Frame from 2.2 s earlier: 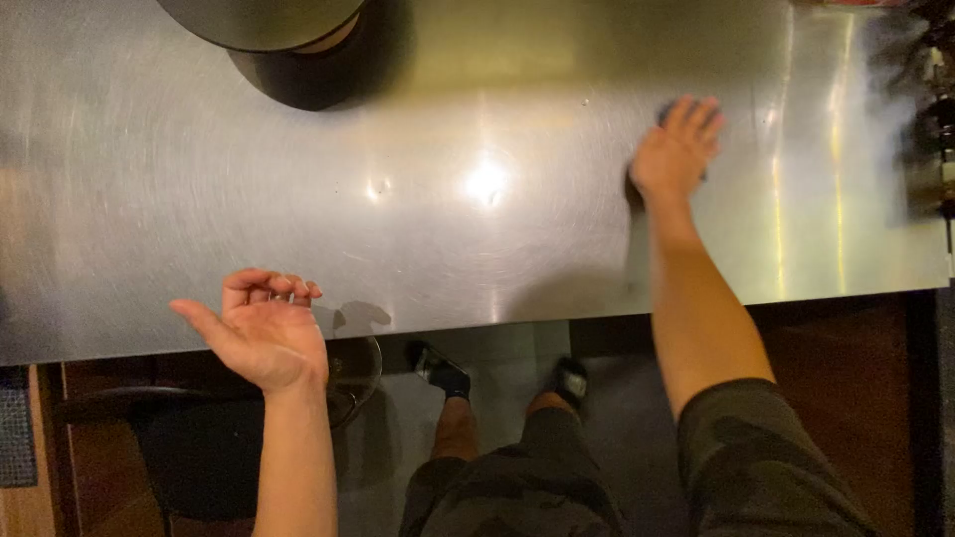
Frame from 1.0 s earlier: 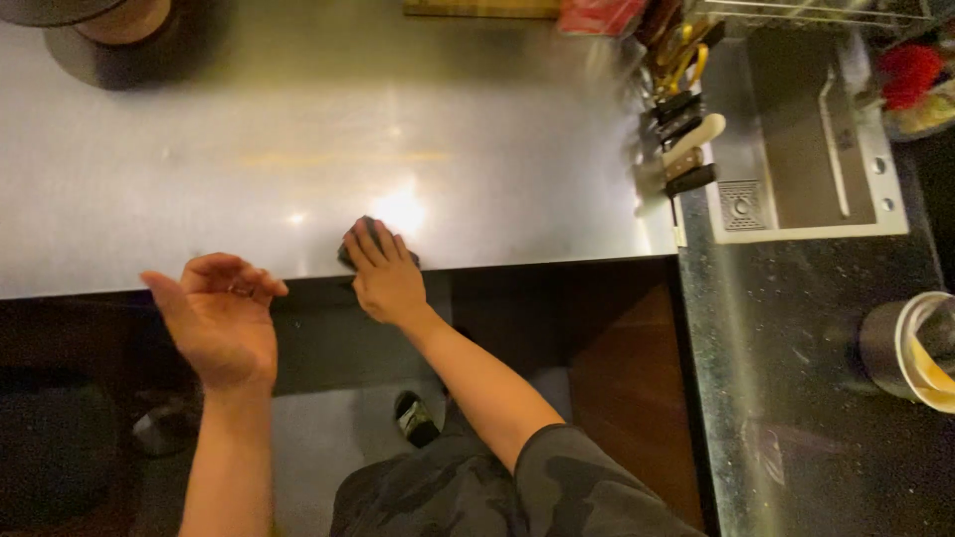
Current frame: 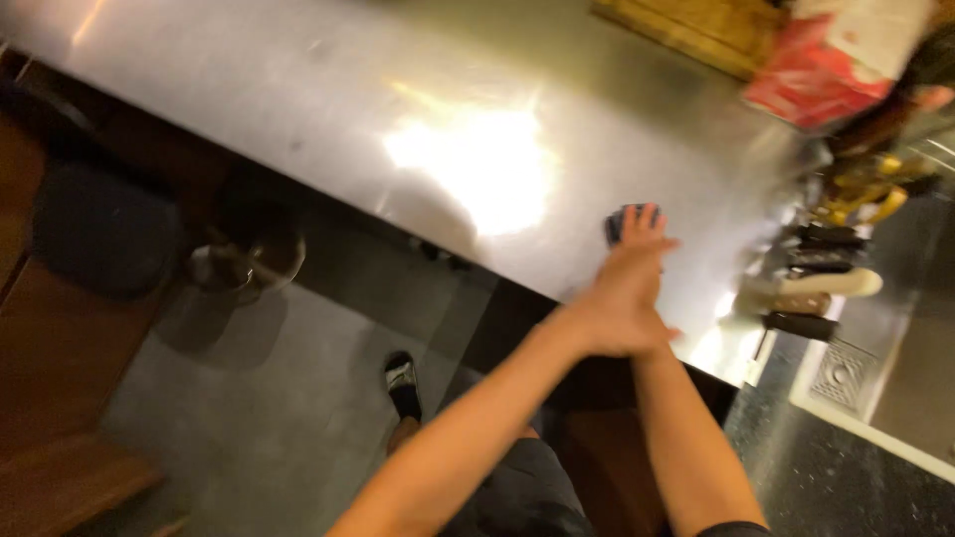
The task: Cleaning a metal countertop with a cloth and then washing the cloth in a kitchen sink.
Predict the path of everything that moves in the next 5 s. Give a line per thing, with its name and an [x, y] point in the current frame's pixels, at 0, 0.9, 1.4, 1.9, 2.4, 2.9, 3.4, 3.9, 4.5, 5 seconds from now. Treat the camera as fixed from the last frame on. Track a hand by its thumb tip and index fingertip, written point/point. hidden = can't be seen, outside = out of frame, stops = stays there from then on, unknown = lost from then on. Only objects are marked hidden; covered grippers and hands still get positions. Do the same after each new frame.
dark gray cloth: [627, 227] hidden hidden hidden hidden [737, 267] stops
left hand: [671, 324]/[673, 260] [239, 249]/[243, 252] [242, 258]/[250, 263] [256, 265]/[265, 269] [280, 305]/[289, 309] [257, 374]/[270, 380] outside outside outside [675, 443]/[676, 445]
right hand: [609, 250]/[632, 208] [337, 234]/[343, 218] [323, 178]/[324, 175] [353, 189]/[355, 187] [341, 310]/[344, 316] [291, 384]/[287, 382] outside outside outside [760, 387]/[771, 380]

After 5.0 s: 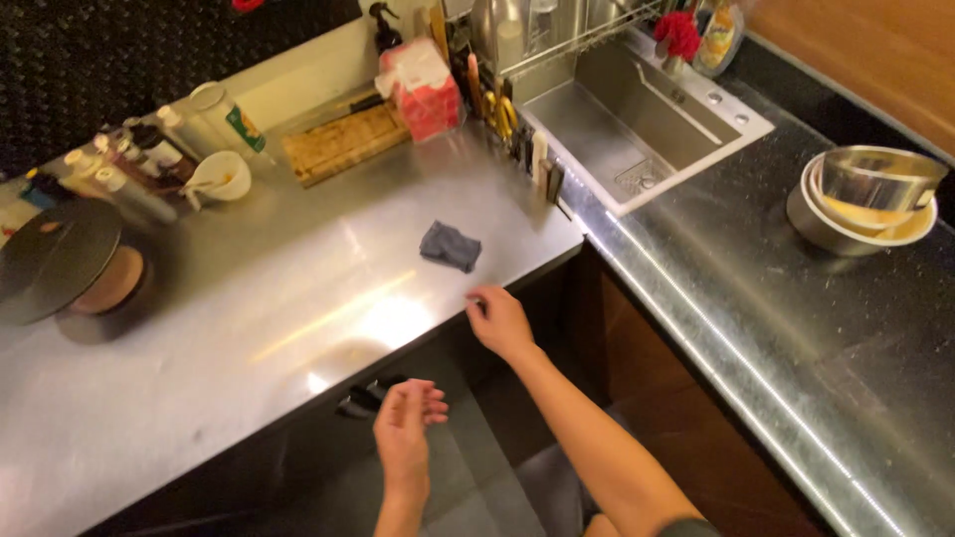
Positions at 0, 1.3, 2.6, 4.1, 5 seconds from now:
dark gray cloth: [449, 246] [487, 192] [560, 217] [583, 210] [576, 227]
left hand: [415, 387]/[430, 387] [483, 97]/[490, 108] [608, 82]/[612, 77] [579, 190]/[569, 198] [567, 199]/[569, 209]
right hand: [469, 305]/[470, 295] [507, 192]/[488, 170] [578, 191]/[568, 195] [589, 184]/[585, 195] [600, 194]/[594, 206]

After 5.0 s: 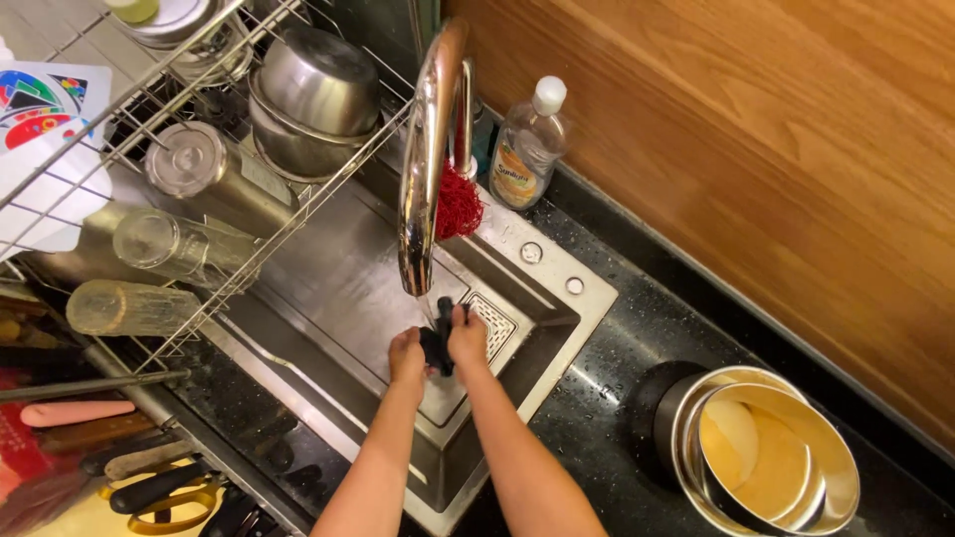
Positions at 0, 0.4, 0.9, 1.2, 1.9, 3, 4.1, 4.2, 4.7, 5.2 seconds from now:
dark gray cloth: [437, 340] [425, 340] [427, 369] [432, 367] [430, 353] [444, 343] [434, 336] [443, 356] [453, 342] [447, 356]
left hand: [412, 325]/[420, 331] [431, 327]/[452, 335] [420, 325]/[448, 331] [424, 330]/[450, 340] [435, 331]/[458, 336] [422, 350]/[414, 341] [421, 332]/[435, 350] [431, 342]/[444, 360] [446, 344]/[463, 353] [433, 315]/[453, 344]
right hand: [458, 306]/[453, 316] [427, 317]/[441, 334] [434, 329]/[439, 348] [433, 297]/[445, 318] [432, 326]/[443, 341] [481, 311]/[470, 321] [438, 332]/[435, 345] [458, 321]/[452, 338] [456, 293]/[466, 302] [459, 289]/[460, 304]

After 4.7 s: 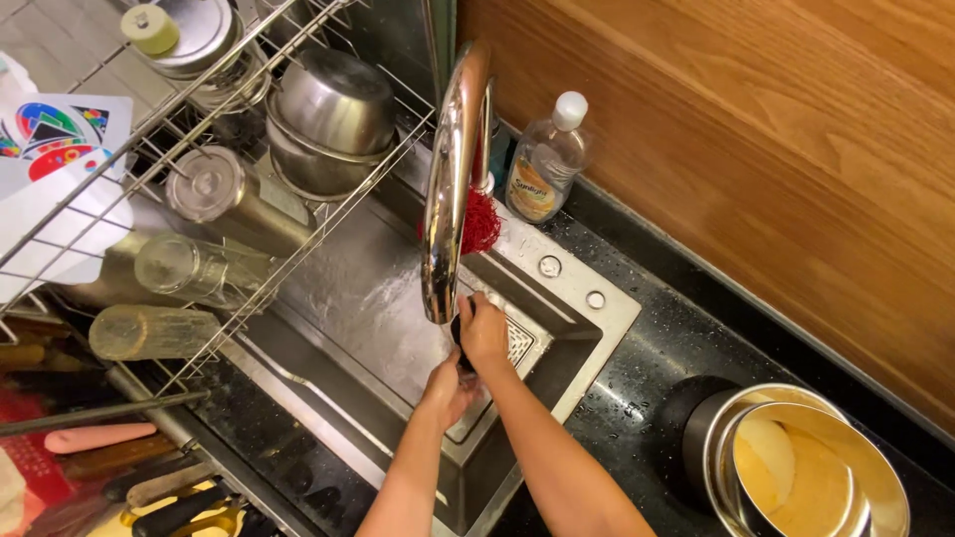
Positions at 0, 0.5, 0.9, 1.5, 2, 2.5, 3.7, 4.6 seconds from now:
dark gray cloth: [463, 346] [457, 360] [440, 334] [427, 388] [453, 360] [461, 374] [454, 375] [455, 345]
left hand: [456, 348]/[473, 357] [443, 318]/[463, 347] [438, 327]/[435, 324] [405, 316]/[398, 323] [442, 340]/[453, 345] [452, 350]/[464, 365] [436, 334]/[447, 344] [435, 341]/[458, 340]
right hand: [465, 297]/[475, 306] [469, 293]/[469, 308] [458, 304]/[442, 321] [441, 345]/[439, 382] [460, 323]/[457, 335] [476, 300]/[476, 320] [464, 303]/[463, 323] [458, 291]/[467, 311]

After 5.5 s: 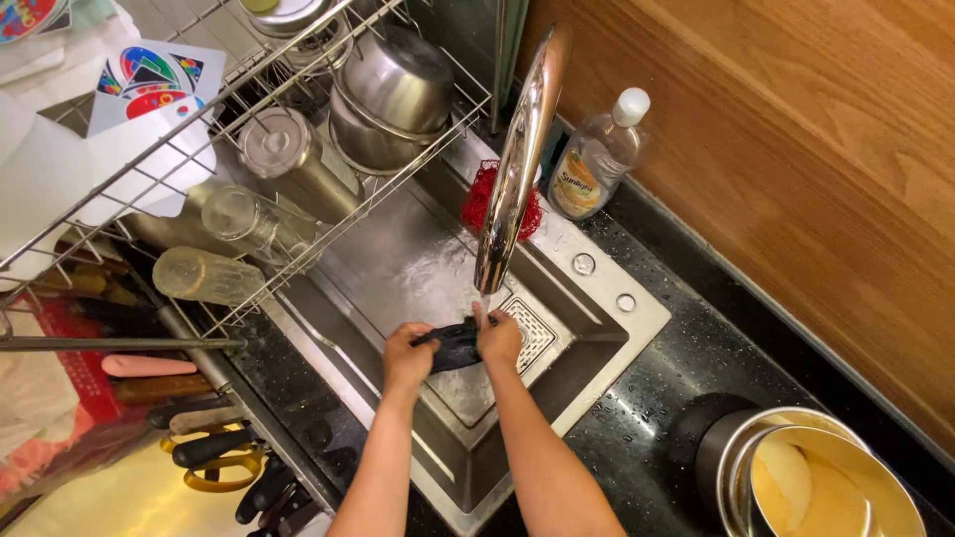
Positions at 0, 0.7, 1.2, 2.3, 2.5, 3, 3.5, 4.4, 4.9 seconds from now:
dark gray cloth: [454, 346] [426, 355] [426, 355] [426, 355] [426, 355] [426, 355] [426, 355] [409, 348] [423, 349]
small bottle of teal soap: [549, 149] [549, 149] hidden [463, 321] [468, 325] [448, 350] [474, 325] [402, 204] [492, 137]
left hand: [437, 340]/[427, 330] [519, 136]/[519, 117] [515, 118]/[507, 117] [397, 361]/[422, 352] [396, 368]/[424, 362] [482, 426]/[438, 342] [448, 393]/[432, 367] [460, 377]/[429, 368] [431, 375]/[431, 323]
right hand: [474, 304]/[485, 321] [499, 273]/[482, 285] [541, 211]/[517, 211] [458, 328]/[462, 302] [473, 321]/[471, 304] [467, 331]/[452, 309] [499, 298]/[477, 290] [449, 197]/[401, 201] [506, 147]/[478, 139]

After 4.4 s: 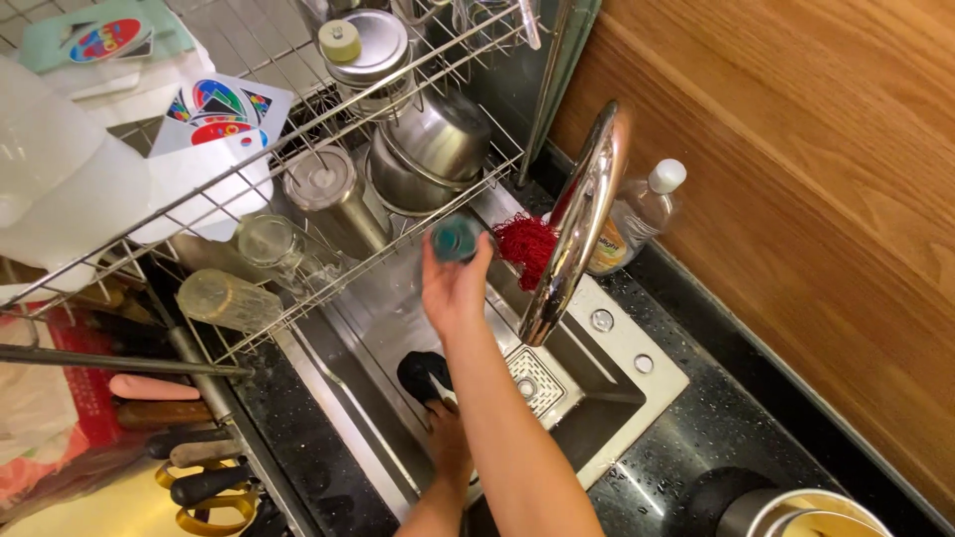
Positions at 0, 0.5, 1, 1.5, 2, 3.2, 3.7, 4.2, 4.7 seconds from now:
dark gray cloth: [424, 376] [438, 378] [451, 384] [455, 399] [457, 394] [478, 427] [458, 391] [482, 413] [481, 410]
small bottle of teal soap: [455, 239] [535, 182] [524, 211] stops
left hand: [471, 411]/[441, 399] [443, 406]/[448, 353] [467, 398]/[455, 394] [430, 372]/[453, 400] [450, 362]/[467, 388] [467, 382]/[490, 393] [434, 361]/[463, 377] [473, 385]/[486, 397] [470, 391]/[490, 402]
right hand: [489, 234]/[441, 233] [541, 190]/[515, 181] [446, 274]/[436, 289] [477, 374]/[480, 395] [459, 396]/[455, 415] [491, 353]/[489, 378] [462, 395]/[463, 409] [491, 373]/[484, 396] [489, 361]/[505, 375]

